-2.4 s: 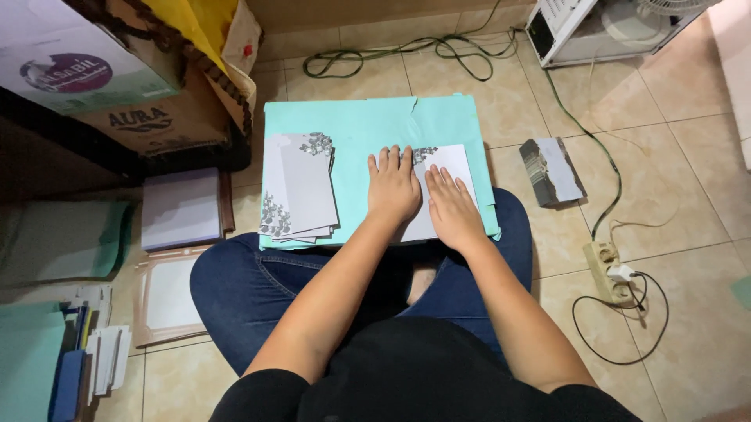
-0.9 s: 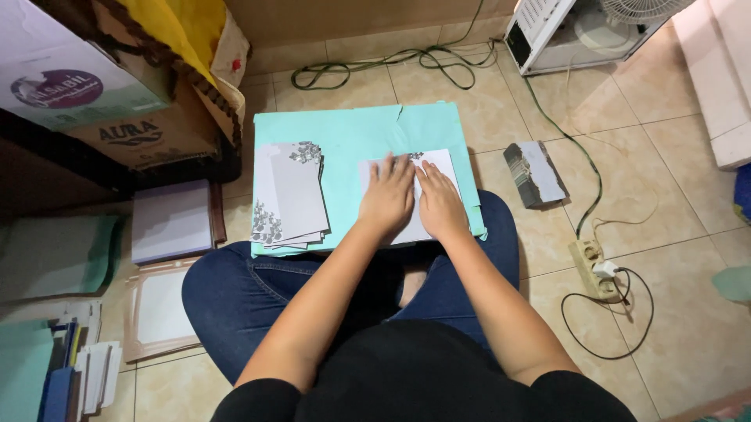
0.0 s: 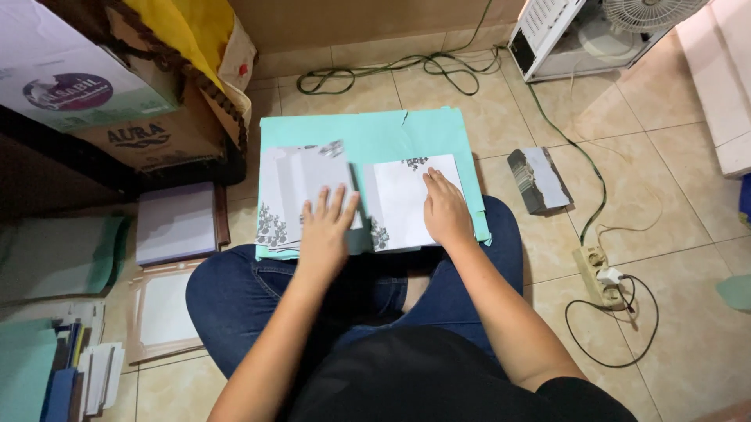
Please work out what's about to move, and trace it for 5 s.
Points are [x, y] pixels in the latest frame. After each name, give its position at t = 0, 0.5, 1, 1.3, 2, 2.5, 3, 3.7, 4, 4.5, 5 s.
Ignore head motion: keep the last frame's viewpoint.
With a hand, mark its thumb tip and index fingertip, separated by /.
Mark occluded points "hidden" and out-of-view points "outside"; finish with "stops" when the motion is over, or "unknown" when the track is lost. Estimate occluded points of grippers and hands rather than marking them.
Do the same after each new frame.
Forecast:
grey floral invitation card: [319, 193] [296, 195] stops
grey floral invitation card: [414, 203] [414, 203] [414, 203] [412, 200] [411, 198] [403, 201] [397, 201] stops
left hand: [335, 232]/[358, 193] [389, 211]/[388, 191] [416, 205]/[414, 179] [418, 207]/[417, 182] [422, 194]/[417, 188] [401, 192]/[404, 176] [414, 200]/[415, 176] [408, 196]/[403, 170] [407, 195]/[400, 169] stops
right hand: [432, 194]/[425, 176] [427, 196]/[425, 176] [433, 199]/[438, 180] [444, 206]/[463, 193] [425, 204]/[428, 183] [415, 208]/[414, 183] [429, 216]/[416, 192] [423, 200]/[411, 177] [424, 209]/[409, 187] [418, 200]/[406, 176] [414, 182]/[408, 159]

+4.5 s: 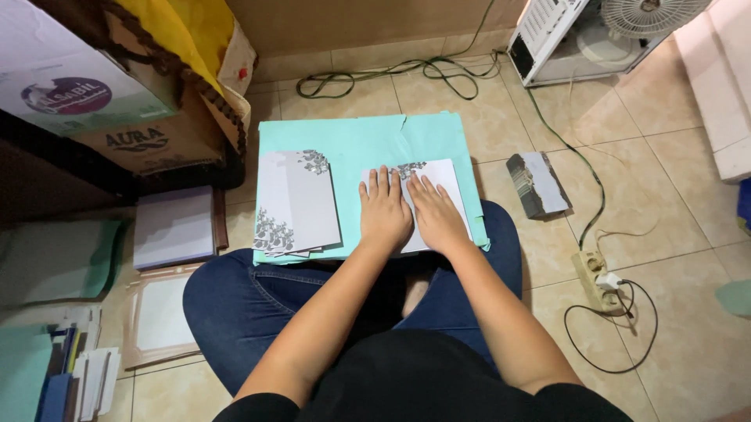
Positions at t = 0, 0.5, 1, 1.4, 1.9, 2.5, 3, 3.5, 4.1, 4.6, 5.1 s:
right hand: [419, 206]/[407, 182] [415, 188]/[408, 165] [424, 218]/[412, 194] [416, 180]/[409, 158] [427, 235]/[420, 208] [416, 193]/[408, 169] [420, 199]/[405, 179] [426, 223]/[409, 199] [418, 204]/[404, 181] [412, 188]/[400, 168] [417, 218]/[407, 193]

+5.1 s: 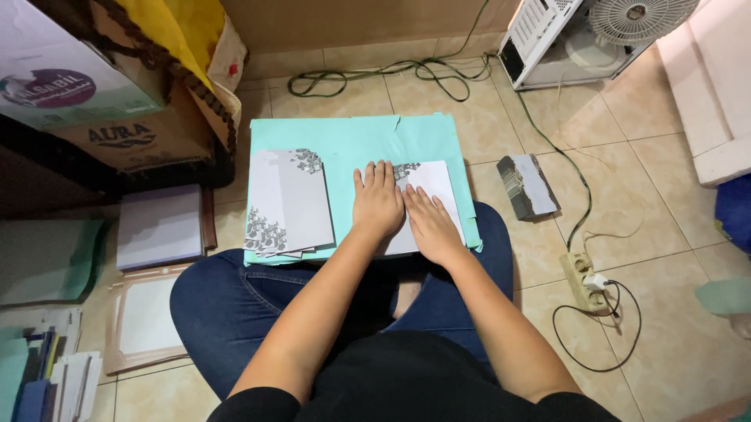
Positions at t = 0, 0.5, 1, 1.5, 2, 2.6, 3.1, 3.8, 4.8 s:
grey floral invitation card: [388, 210] [389, 210] [387, 209] [389, 210] [388, 209] [390, 209] [385, 210] [287, 200] [285, 196]
left hand: [396, 188]/[389, 165] [397, 187]/[395, 166] [398, 188]/[395, 165] [402, 190]/[400, 167] [412, 227]/[409, 200] [415, 259]/[418, 216] [420, 254]/[410, 234] [352, 221]/[341, 207] [419, 219]/[420, 193]
right hand: [413, 216]/[403, 191] [410, 192]/[407, 169] [410, 187]/[404, 165] [419, 222]/[413, 196] [412, 181]/[401, 160] [424, 176]/[424, 161] [429, 173]/[426, 162] [415, 175]/[415, 168] [430, 213]/[460, 198]

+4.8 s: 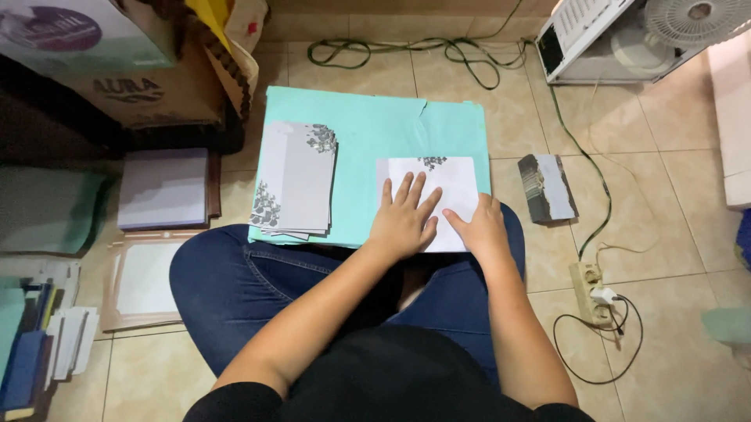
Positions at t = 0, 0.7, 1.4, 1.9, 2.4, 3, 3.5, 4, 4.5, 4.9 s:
grey floral invitation card: [427, 204] [421, 207] [414, 201] stops
left hand: [435, 220]/[438, 191] [430, 200]/[427, 191] [408, 198]/[419, 178] [421, 216]/[421, 185] [422, 190]/[415, 162] stops
right hand: [446, 213]/[478, 200] [439, 218]/[432, 208] [434, 225]/[432, 198] [433, 211]/[429, 182] [442, 220]/[434, 193] [438, 232]/[429, 203] [434, 188]/[426, 160] [436, 195]/[431, 169] [435, 222]/[430, 195] [438, 181]/[432, 155]

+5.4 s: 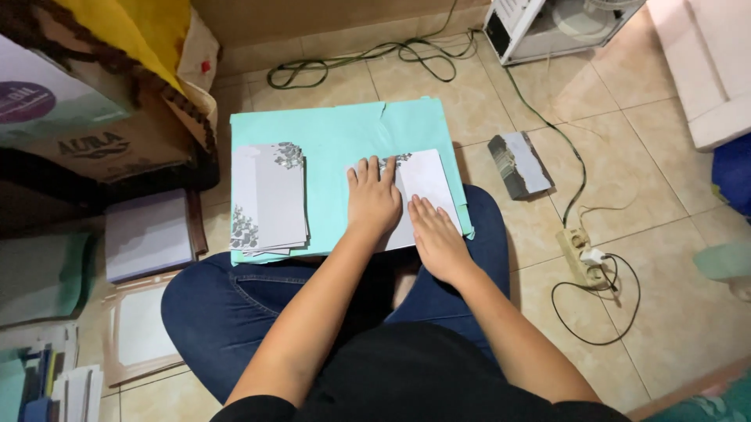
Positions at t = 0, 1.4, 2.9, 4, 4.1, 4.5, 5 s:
grey floral invitation card: [383, 203] [376, 204] [377, 208] [369, 206] [346, 201] [265, 202] [268, 201]
left hand: [391, 184]/[391, 159] [394, 185]/[396, 163] [403, 219]/[405, 193] [365, 245]/[390, 210] [339, 232]/[364, 205] [315, 247]/[302, 215] [405, 210]/[398, 181]
right hand: [417, 231]/[409, 201] [407, 194]/[403, 167] [415, 181]/[403, 154] [415, 177]/[405, 162] [414, 178]/[403, 163] [407, 183]/[400, 172] [412, 218]/[436, 188]

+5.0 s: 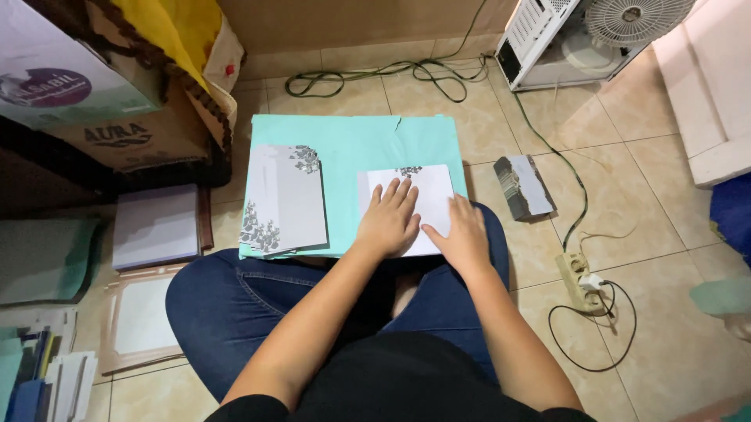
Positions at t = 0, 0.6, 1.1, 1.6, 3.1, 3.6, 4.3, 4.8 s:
left hand: [418, 219]/[413, 191] [418, 202]/[415, 188] [405, 207]/[411, 189] [409, 210]/[409, 184] [400, 191]/[395, 168] stops
right hand: [424, 227]/[449, 200] [418, 234]/[418, 206] [416, 226]/[419, 205] [420, 223]/[412, 198] [418, 195]/[409, 171] [418, 216]/[408, 193] [416, 212]/[414, 186] [419, 229]/[416, 201]

